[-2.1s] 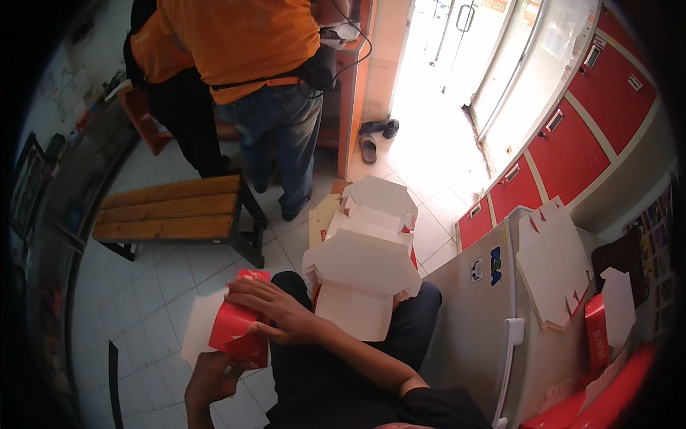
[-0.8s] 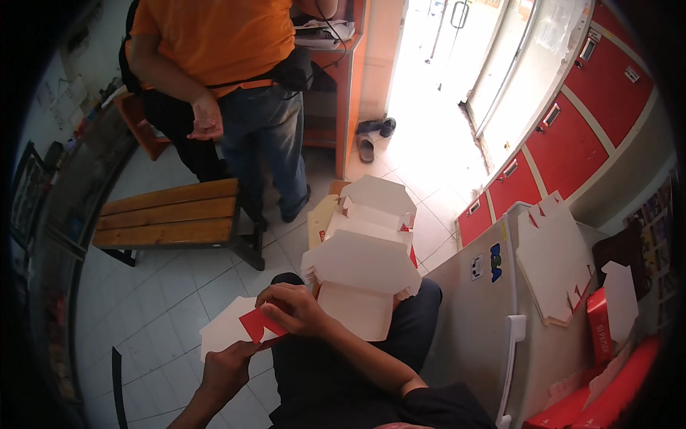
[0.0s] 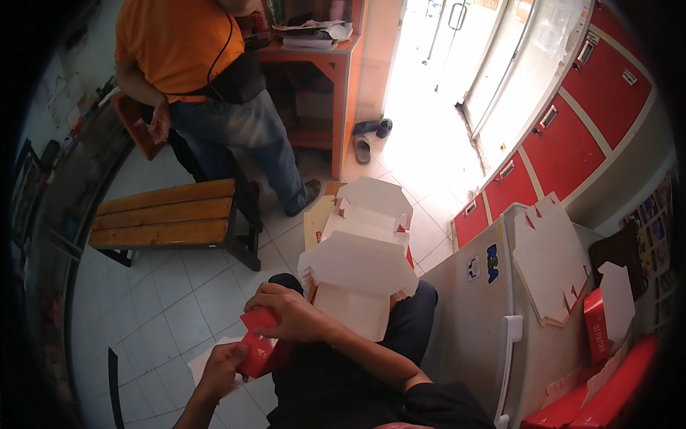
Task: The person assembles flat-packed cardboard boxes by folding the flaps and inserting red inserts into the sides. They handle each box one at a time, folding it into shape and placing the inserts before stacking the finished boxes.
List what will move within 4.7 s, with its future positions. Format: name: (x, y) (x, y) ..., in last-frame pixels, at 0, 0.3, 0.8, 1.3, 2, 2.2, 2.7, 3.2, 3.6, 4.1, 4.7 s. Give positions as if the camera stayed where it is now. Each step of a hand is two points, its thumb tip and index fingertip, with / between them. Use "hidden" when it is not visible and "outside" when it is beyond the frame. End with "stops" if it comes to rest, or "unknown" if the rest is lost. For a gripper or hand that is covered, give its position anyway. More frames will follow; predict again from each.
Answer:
red and white cardboard food box: (257, 350) (259, 352) (254, 355) (233, 284) (251, 275) (283, 288) (315, 313) (318, 326) (323, 318) (354, 287) (349, 289)
left hand: (245, 345)/(257, 356) (243, 345)/(250, 351) (243, 353)/(246, 348) (220, 308)/(227, 288) (258, 300)/(280, 283) (215, 326)/(249, 298) (286, 352)/(292, 324) (320, 344)/(313, 308) (328, 360)/(326, 329) (315, 332)/(321, 324) (339, 352)/(330, 344)
right hand: (261, 330)/(251, 311) (249, 333)/(238, 325) (238, 340)/(228, 324) (266, 330)/(255, 315) (275, 309)/(278, 264) (301, 306)/(295, 264) (351, 261)/(333, 250) (369, 268)/(369, 251) (354, 317)/(357, 315) (396, 299)/(403, 297) (391, 284)/(396, 277)

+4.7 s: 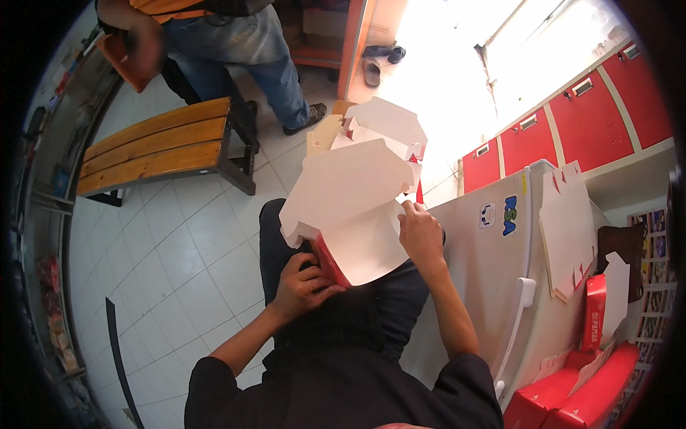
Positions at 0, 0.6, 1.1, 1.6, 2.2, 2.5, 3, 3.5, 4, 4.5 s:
red and white cardboard food box: hidden hidden hidden hidden hidden hidden hidden hidden (404, 90) (276, 174)
left hand: (339, 291)/(331, 282) (336, 291)/(330, 281) (332, 281)/(320, 249) (345, 290)/(318, 248) (330, 271)/(323, 250) (330, 271)/(324, 256) (330, 268)/(325, 252) (327, 263)/(324, 247) (297, 243)/(282, 222) (222, 226)/(215, 203)
right hand: (400, 218)/(406, 212) (340, 293)/(345, 284) (328, 254)/(337, 255) (332, 252)/(339, 245) (400, 209)/(397, 215) (399, 212)/(396, 216) (392, 202)/(399, 189) (394, 201)/(399, 191) (469, 130)/(463, 122) (356, 235)/(367, 184)

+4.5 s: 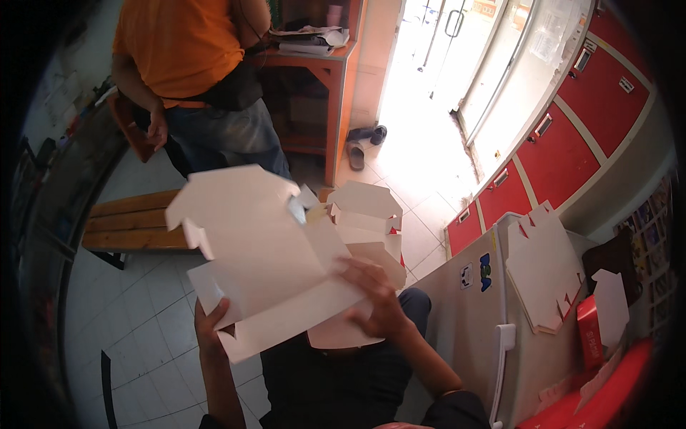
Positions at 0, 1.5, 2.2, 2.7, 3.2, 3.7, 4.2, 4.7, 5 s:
red and white cardboard food box: (268, 257) (181, 292) (182, 303) (190, 300) (258, 379) (251, 371) (230, 334) (250, 345) (256, 361)
left hand: (223, 299)/(216, 279) (185, 303)/(190, 283) (197, 326)/(198, 294) (204, 327)/(206, 310) (217, 364)/(213, 346) (223, 355)/(213, 333) (211, 400)/(199, 350) (246, 376)/(245, 364) (246, 372)/(254, 369)
right hand: (335, 306)/(341, 264) (237, 320)/(221, 300) (229, 322)/(217, 294) (233, 322)/(214, 298) (251, 375)/(243, 357) (257, 381)/(242, 351) (264, 313)/(261, 299) (232, 342)/(222, 326) (244, 348)/(238, 342)

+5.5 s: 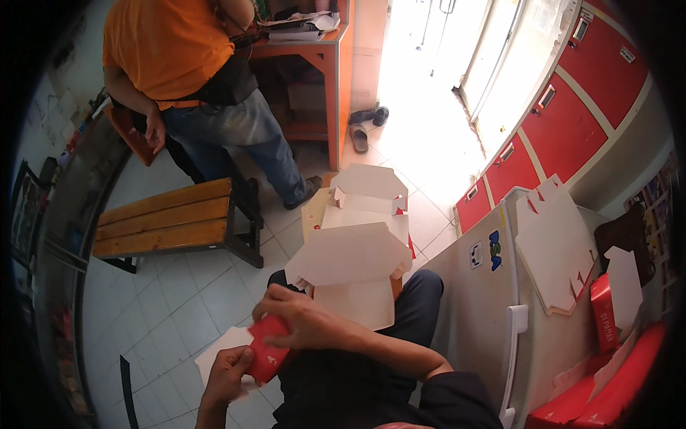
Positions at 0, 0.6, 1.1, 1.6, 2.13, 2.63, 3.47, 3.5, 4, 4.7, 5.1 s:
red and white cardboard food box: (263, 349) (219, 292) (207, 299) (264, 297) (321, 320) (327, 337) (351, 288) (353, 287) (362, 276) stops
left hand: (249, 348)/(264, 360) (198, 324)/(211, 309) (199, 327)/(211, 297) (216, 349)/(236, 319) (288, 370)/(296, 336) (310, 349)/(300, 312) (317, 335)/(319, 330) (318, 336)/(320, 331) (329, 334)/(323, 325) (329, 337)/(324, 329) (329, 334)/(322, 302)
right hand: (270, 341)/(260, 320) (256, 353)/(245, 354) (261, 341)/(244, 311) (268, 321)/(261, 287) (348, 273)/(311, 276) (358, 285)/(359, 270) (395, 292)/(396, 272) (397, 290)/(398, 269) (407, 289)/(410, 264) (358, 322)/(369, 291) (329, 323)/(339, 307)

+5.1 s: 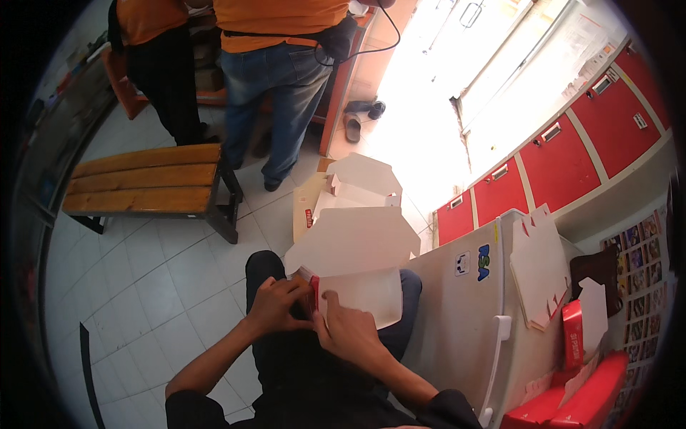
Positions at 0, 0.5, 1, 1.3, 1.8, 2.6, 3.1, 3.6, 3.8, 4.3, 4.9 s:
left hand: (314, 325)/(310, 291) (317, 327)/(311, 286) (319, 327)/(306, 282) (324, 326)/(303, 278) (319, 325)/(310, 315) (293, 273)/(294, 276) (299, 269)/(296, 274) (297, 272)/(291, 276) (296, 269)/(291, 274) (275, 280)/(275, 287) (288, 286)/(283, 285)
right hand: (319, 314)/(329, 298) (318, 313)/(324, 299) (310, 297)/(317, 296) (401, 256)/(405, 254) (381, 269)/(377, 277) (382, 283)/(379, 295) (379, 288)/(378, 294) (378, 275)/(377, 279) (377, 272)/(377, 278) (386, 242)/(390, 234) (373, 233)/(370, 232)

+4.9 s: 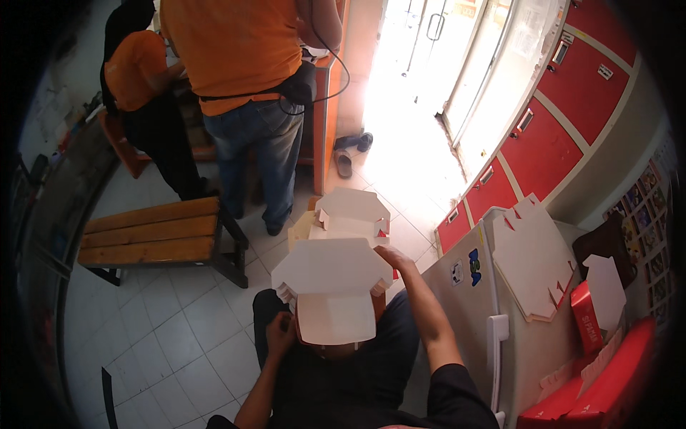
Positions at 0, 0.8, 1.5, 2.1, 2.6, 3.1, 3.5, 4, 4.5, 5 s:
red and white cardboard food box: hidden (271, 252) (215, 277) (199, 262) (175, 310) (177, 303) (232, 327) (245, 375) (225, 360) (226, 315)
left hand: (295, 318)/(291, 318) (215, 279)/(221, 263) (187, 286)/(168, 276) (165, 309)/(175, 288) (180, 319)/(175, 298) (189, 327)/(198, 296) (212, 354)/(222, 349) (223, 366)/(221, 348) (157, 376)/(192, 343) (211, 365)/(207, 359)
right hand: (373, 260)/(371, 259) (328, 298)/(316, 286) (278, 277)/(273, 264) (227, 341)/(209, 310) (228, 326)/(213, 306) (220, 325)/(215, 303) (233, 324)/(223, 303) (246, 364)/(241, 348) (249, 349)/(250, 321) (268, 301)/(271, 281)

